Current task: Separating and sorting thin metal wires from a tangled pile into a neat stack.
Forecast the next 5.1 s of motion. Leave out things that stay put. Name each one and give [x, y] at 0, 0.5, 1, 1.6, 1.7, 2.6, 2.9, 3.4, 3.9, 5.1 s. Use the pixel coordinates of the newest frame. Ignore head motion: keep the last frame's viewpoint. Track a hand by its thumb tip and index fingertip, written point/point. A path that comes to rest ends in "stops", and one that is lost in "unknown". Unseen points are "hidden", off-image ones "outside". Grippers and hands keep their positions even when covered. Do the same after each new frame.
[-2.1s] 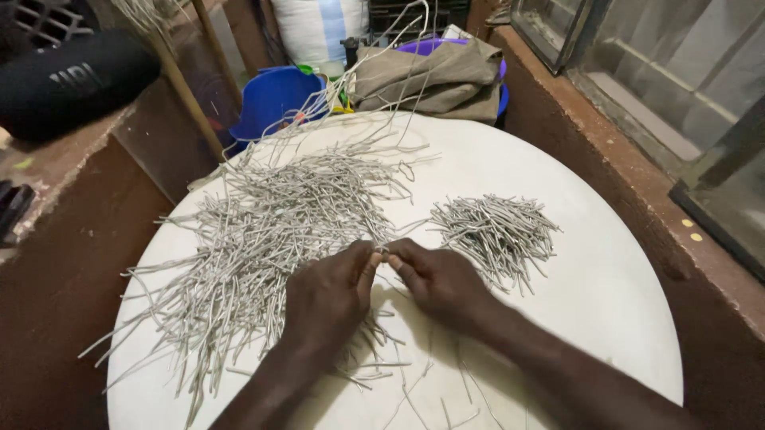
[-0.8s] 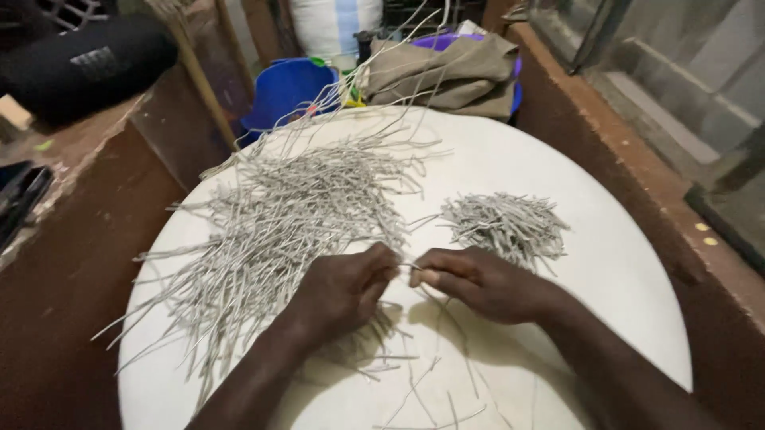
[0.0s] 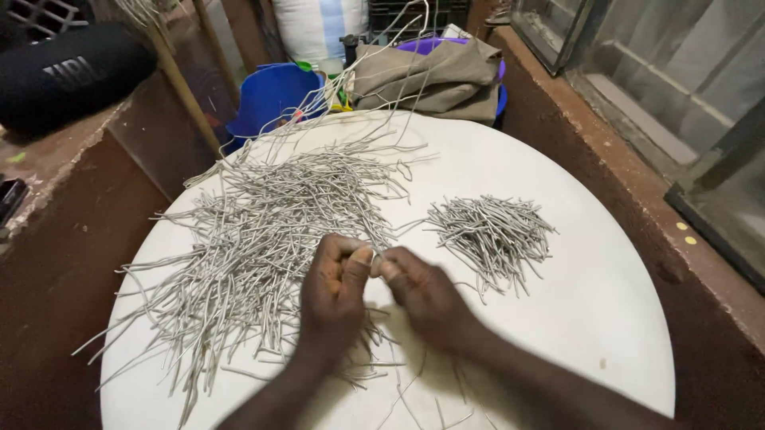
thin gray metal wire: [377, 253] [392, 284] [374, 257] [384, 280] [390, 277] [502, 194] hidden hidden hidden hidden
left hand: [368, 252]/[370, 258] [378, 295]/[372, 293] [365, 259]/[362, 258] [368, 286]/[365, 284] [378, 286]/[379, 285] [352, 241]/[353, 216] [330, 227]/[333, 208] [362, 244]/[368, 232] [381, 258]/[388, 265] [376, 259]/[378, 254]
right hand: [384, 268]/[376, 278] [413, 293]/[403, 306] [380, 271]/[378, 272] [406, 292]/[396, 296] [408, 288]/[405, 295] [514, 202]/[515, 193] [475, 198]/[472, 189] [409, 247]/[404, 245] [417, 250]/[414, 234] [412, 255]/[408, 260]

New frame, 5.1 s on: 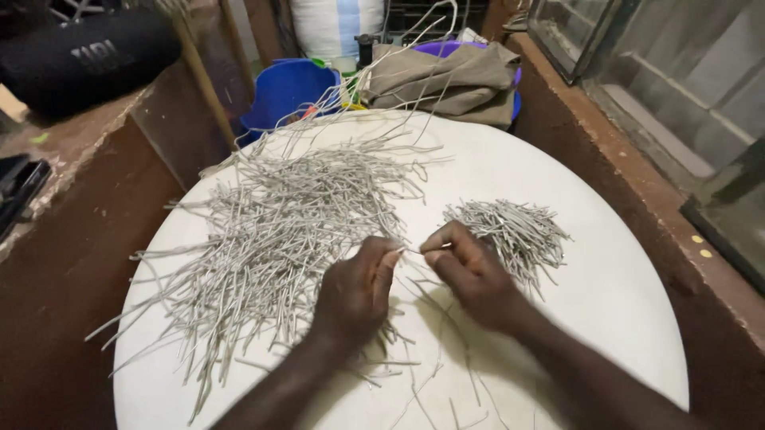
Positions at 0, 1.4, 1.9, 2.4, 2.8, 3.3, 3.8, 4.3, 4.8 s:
thin gray metal wire: [410, 250] [415, 265] [403, 248] [409, 247] [422, 284] [413, 247] [411, 251] [418, 289] [418, 253]
left hand: [394, 258]/[396, 253] [401, 278]/[404, 271] [396, 257]/[393, 273] [399, 257]/[411, 258] [405, 293]/[414, 293] [399, 260]/[413, 250] [399, 256]/[409, 251] [400, 286]/[415, 289] [411, 266]/[416, 273]
right hand: [429, 255]/[425, 260] [436, 273]/[430, 277] [417, 257]/[416, 258] [415, 262]/[411, 264] [440, 285]/[435, 293] [423, 258]/[416, 250] [422, 256]/[415, 249] [436, 292]/[430, 297] [424, 264]/[410, 251]

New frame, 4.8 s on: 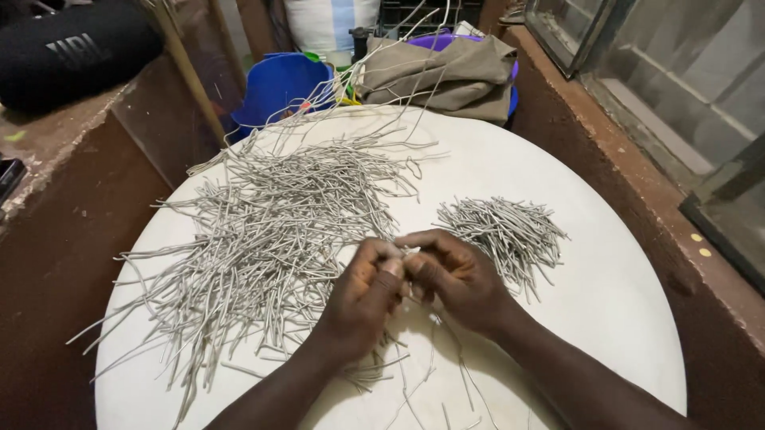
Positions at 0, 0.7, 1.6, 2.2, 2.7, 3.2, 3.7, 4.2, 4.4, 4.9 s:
thin gray metal wire: [406, 251] [516, 198] hidden hidden hidden hidden hidden hidden hidden hidden
thin gray metal wire: hidden hidden hidden hidden hidden [376, 282] [407, 265] [400, 237] [392, 248] [398, 254]
left hand: [399, 265]/[404, 271] [424, 287]/[428, 282] [313, 228]/[315, 220] [341, 241]/[345, 237] [400, 261]/[401, 243] [330, 215]/[337, 189] [299, 219]/[314, 192] [348, 241]/[356, 233] [355, 245]/[357, 237] [369, 262]/[366, 261]
right hand: [412, 262]/[398, 249] [518, 189]/[516, 187] [493, 191]/[489, 183] [482, 194]/[476, 190] [406, 263]/[412, 255] [383, 300]/[388, 281] [419, 271]/[421, 263] [458, 246]/[451, 239] [435, 258]/[425, 262] [432, 257]/[424, 252]

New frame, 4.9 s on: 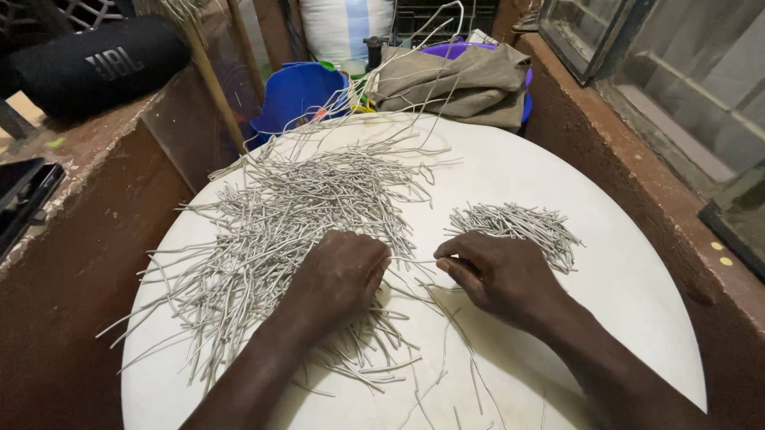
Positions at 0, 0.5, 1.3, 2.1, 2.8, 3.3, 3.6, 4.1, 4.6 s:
thin gray metal wire: [414, 260] [405, 248] [399, 246] [390, 242] [389, 248] [414, 275] [416, 268] [419, 269] [461, 344]
left hand: [384, 268]/[382, 268] [385, 255]/[382, 257] [388, 258]/[394, 249] [377, 243]/[390, 233] [379, 238]/[393, 234] [409, 278]/[407, 258] [395, 278]/[389, 278] [402, 282]/[394, 294] [449, 354]/[452, 362]
right hand: [447, 264]/[439, 259] [436, 257]/[423, 246] [439, 271]/[414, 251] [407, 275]/[390, 249] [410, 275]/[394, 257] [431, 284]/[420, 289] [440, 263]/[432, 268] [433, 275]/[442, 289] [478, 328]/[490, 359]

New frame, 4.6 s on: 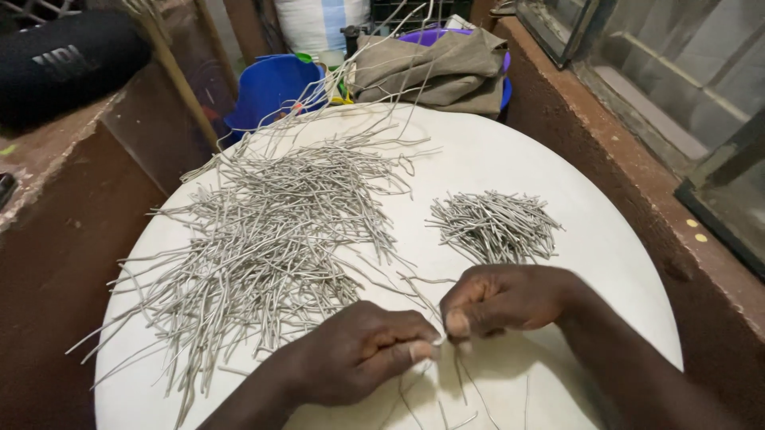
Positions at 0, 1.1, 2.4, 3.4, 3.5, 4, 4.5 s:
thin gray metal wire: [441, 339] [411, 272] [397, 255] [446, 233] [504, 180] [497, 211] hidden
left hand: [428, 350]/[433, 357] [403, 279]/[410, 286] [346, 240]/[360, 261] [393, 272]/[405, 224] [395, 267]/[399, 226] [341, 248]/[346, 210] [302, 236]/[308, 214]
right hand: [457, 321]/[472, 351] [418, 258]/[428, 296] [416, 252]/[400, 263] [446, 234]/[441, 237] [501, 206]/[496, 205] [508, 210]/[535, 223] [463, 226]/[469, 238]

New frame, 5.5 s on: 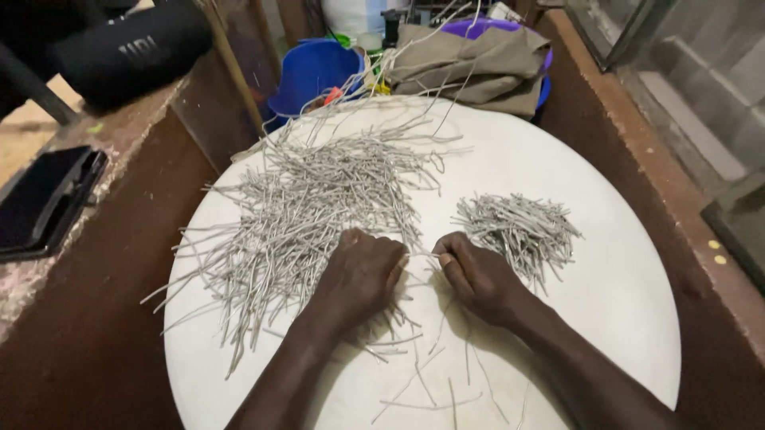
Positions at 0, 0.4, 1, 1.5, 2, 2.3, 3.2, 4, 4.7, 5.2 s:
thin gray metal wire: [421, 253] [417, 224] [420, 235] [423, 226] [429, 229] [413, 251] [420, 224] [401, 257] [406, 243] [481, 213]
left hand: [402, 265]/[403, 256] [413, 230]/[408, 224] [420, 246]/[416, 243] [421, 236]/[426, 238] [425, 235]/[423, 233] [404, 260]/[405, 258] [414, 237]/[417, 235] [385, 267]/[404, 212] [388, 247]/[398, 240] [391, 247]/[395, 224]
right hand: [441, 257]/[438, 256] [428, 219]/[433, 238] [420, 228]/[411, 271] [439, 215]/[433, 260] [424, 236]/[435, 277] [416, 242]/[442, 277] [429, 222]/[425, 262] [418, 260]/[420, 264] [428, 247]/[417, 246] [489, 215]/[481, 215]

